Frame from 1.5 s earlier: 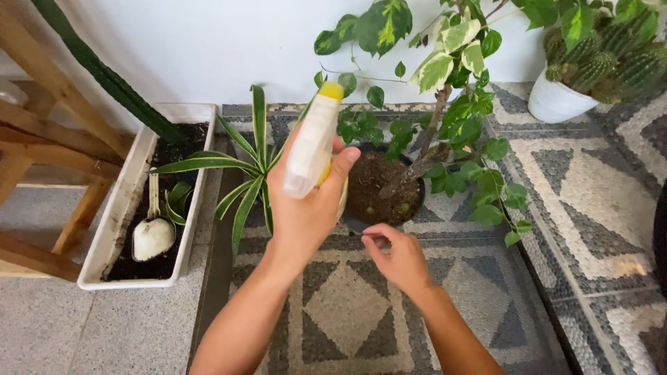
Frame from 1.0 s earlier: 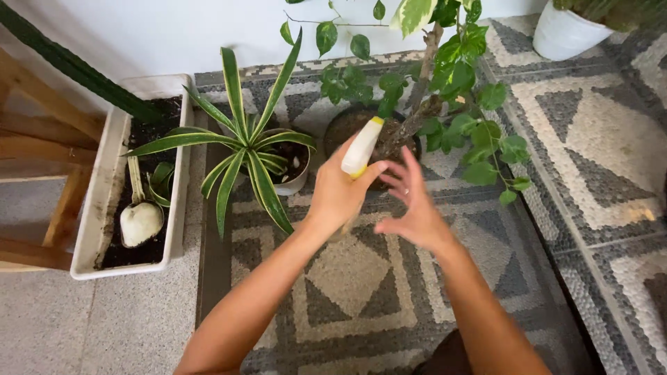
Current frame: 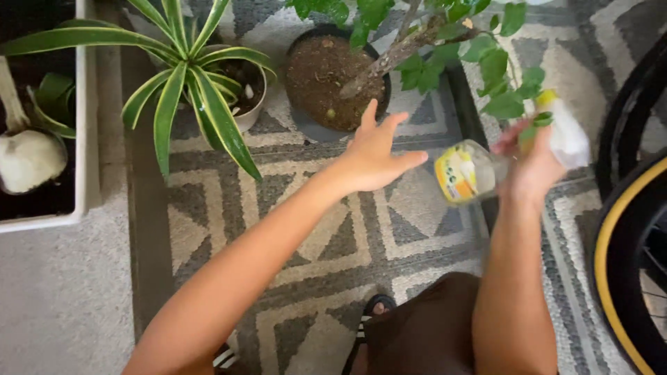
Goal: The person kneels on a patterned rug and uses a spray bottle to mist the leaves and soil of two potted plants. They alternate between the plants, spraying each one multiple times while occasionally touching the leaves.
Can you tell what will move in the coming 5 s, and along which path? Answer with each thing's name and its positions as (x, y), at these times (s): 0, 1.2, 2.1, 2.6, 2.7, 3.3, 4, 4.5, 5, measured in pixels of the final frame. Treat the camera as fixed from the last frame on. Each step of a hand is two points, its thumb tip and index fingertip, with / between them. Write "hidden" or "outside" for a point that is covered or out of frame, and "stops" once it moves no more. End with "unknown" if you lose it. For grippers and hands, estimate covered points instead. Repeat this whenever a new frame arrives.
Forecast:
clear spray bottle with white and yellow trigger head: (505, 158) (480, 205) (454, 187) (466, 172) (468, 163) (460, 163) (409, 162) (415, 149) (370, 128)
left hand: (422, 161)/(406, 117) (388, 221)/(370, 175) (333, 111)/(317, 104) (330, 124)/(307, 120) (334, 127)/(312, 118) (333, 132)/(316, 109) (280, 130)/(282, 131) (352, 179)/(343, 135) (382, 136)/(373, 100)
right hand: (534, 121)/(529, 118) (455, 170)/(467, 179) (452, 146)/(455, 132) (488, 112)/(479, 117) (498, 111)/(491, 112) (473, 110)/(456, 124) (397, 122)/(390, 126) (426, 95)/(415, 106) (341, 135)/(379, 88)

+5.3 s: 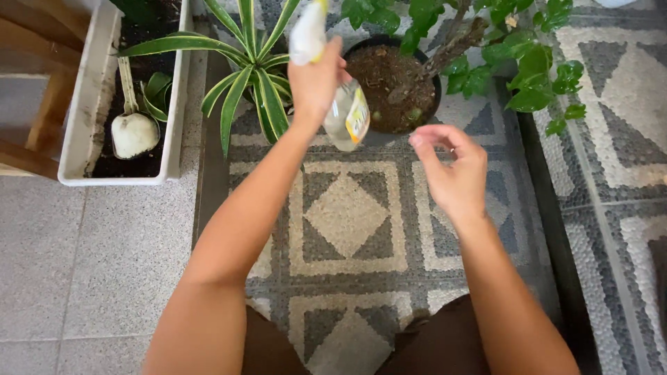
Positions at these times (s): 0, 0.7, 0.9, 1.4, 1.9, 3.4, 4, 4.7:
clear spray bottle with white and yellow trigger head: (331, 78) (325, 41) (326, 38) (348, 41) (354, 51) (358, 82) (334, 63) (385, 141)
left hand: (341, 43)/(339, 40) outside outside outside (395, 9)/outside (395, 52)/(384, 34) (365, 33)/(355, 22) (428, 112)/(408, 102)
right hand: (413, 142)/(417, 131) (376, 173)/(378, 164) (373, 176)/(374, 167) (371, 182)/(374, 172) (369, 179)/(372, 172) (373, 171)/(378, 153) (371, 174)/(377, 158) (375, 169)/(410, 119)

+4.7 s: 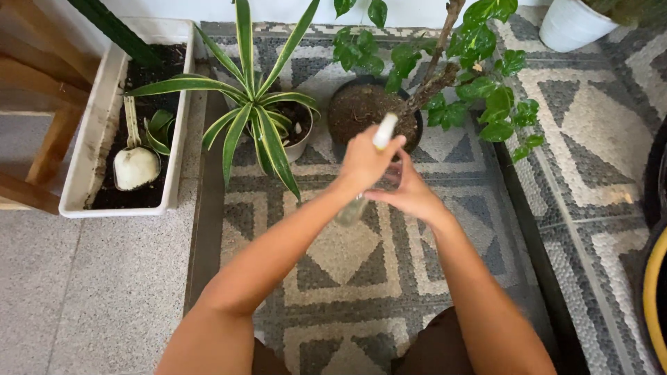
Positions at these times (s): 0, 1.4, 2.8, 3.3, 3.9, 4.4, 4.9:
clear spray bottle with white and yellow trigger head: (370, 167) (437, 183) (416, 194) (447, 188) (434, 182) (428, 185) (435, 187)
left hand: (407, 140)/(389, 132) (386, 201)/(386, 194) (354, 179)/(340, 177) (355, 182)/(345, 177) (361, 181)/(350, 178) stops
right hand: (362, 192)/(392, 146) (428, 150)/(429, 158) (398, 163)/(397, 167) (435, 151)/(431, 162) (416, 152)/(417, 159) (410, 148)/(410, 159) (417, 153)/(413, 165)

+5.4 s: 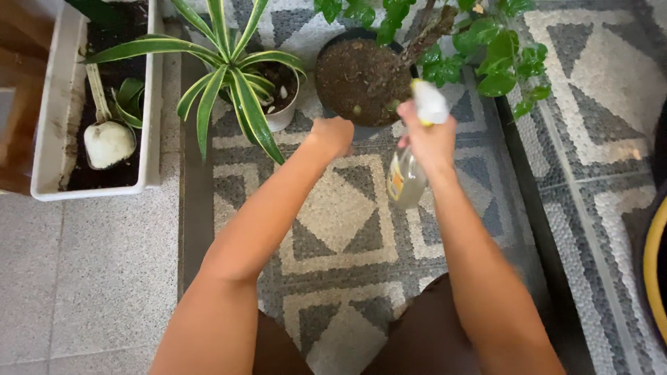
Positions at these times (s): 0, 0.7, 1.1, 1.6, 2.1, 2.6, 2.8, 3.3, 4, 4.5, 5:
clear spray bottle with white and yellow trigger head: (419, 146) (433, 126) (424, 124) (421, 112) (332, 43) (315, 16) outside outside (269, 41) (302, 43) (304, 39)
left hand: (349, 150)/(338, 145) (353, 146)/(338, 144) (361, 142)/(353, 108) (413, 151)/(417, 100) (358, 19)/(353, 18) outside outside outside (309, 7)/outside (345, 21)/outside (342, 23)/outside
right hand: (404, 103)/(405, 110) (427, 94)/(423, 102) (424, 82)/(419, 83) (391, 103)/(415, 76) (395, 114)/(399, 94) (383, 119)/(382, 105) (379, 120)/(378, 107) (368, 102)/(364, 87) (290, 144)/outside (328, 146)/outside (330, 146)/outside

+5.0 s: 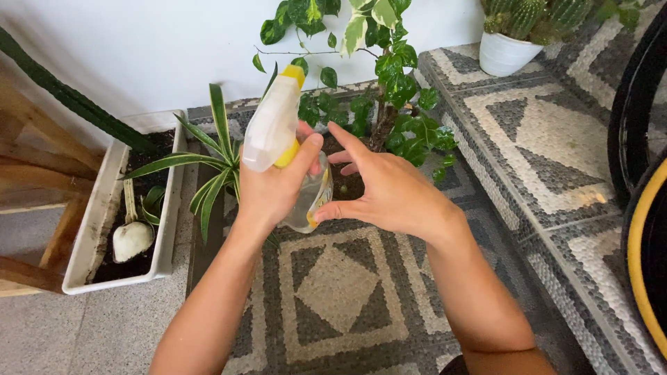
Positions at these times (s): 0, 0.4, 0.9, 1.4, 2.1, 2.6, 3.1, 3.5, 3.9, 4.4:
clear spray bottle with white and yellow trigger head: (292, 156) (294, 155) (350, 147) (575, 142) (626, 190) (522, 175) (520, 158) (572, 157) (639, 169) (522, 143)
left hand: (316, 143)/(308, 129) (317, 139)/(310, 133) (354, 190)/(296, 101) (338, 182)/(325, 110) (325, 163)/(317, 112) (303, 85)/(312, 44) (281, 82)/(278, 48) (302, 91)/(297, 59) (331, 103)/(331, 76) (394, 136)/(395, 109)
right hand: (318, 225)/(334, 124) (316, 223)/(339, 118) (328, 175)/(323, 145) (595, 78)/(614, 49) (638, 141)/(631, 125) (527, 130)/(521, 122) (546, 120)/(540, 109) (620, 117)/(590, 120) outside (534, 108)/(529, 94)

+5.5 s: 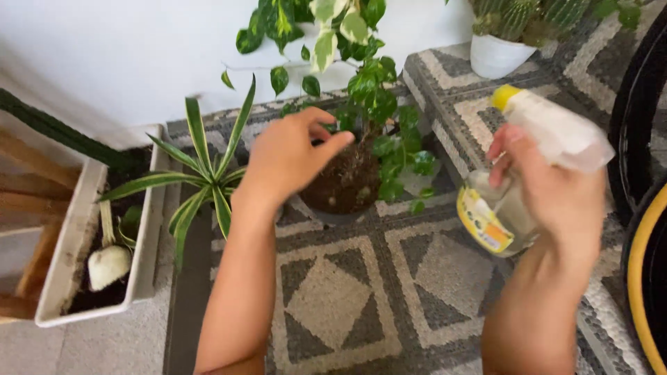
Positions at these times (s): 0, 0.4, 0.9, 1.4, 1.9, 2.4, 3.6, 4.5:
clear spray bottle with white and yellow trigger head: (523, 175) (512, 173) (508, 173) (511, 163) (449, 183) (411, 192) (453, 153) (396, 158)
left hand: (349, 138)/(332, 119) (346, 134)/(344, 140) (346, 149)/(335, 164) (344, 143)/(330, 158) (337, 143)/(325, 155) (342, 136)/(327, 155) (340, 139)/(326, 152) (352, 192)/(343, 156)
right hand: (505, 133)/(504, 126) (483, 140)/(479, 129) (470, 158)/(475, 142) (485, 127)/(485, 113) (444, 153)/(438, 160) (392, 174)/(395, 180) (474, 108)/(462, 106) (372, 138)/(385, 137)

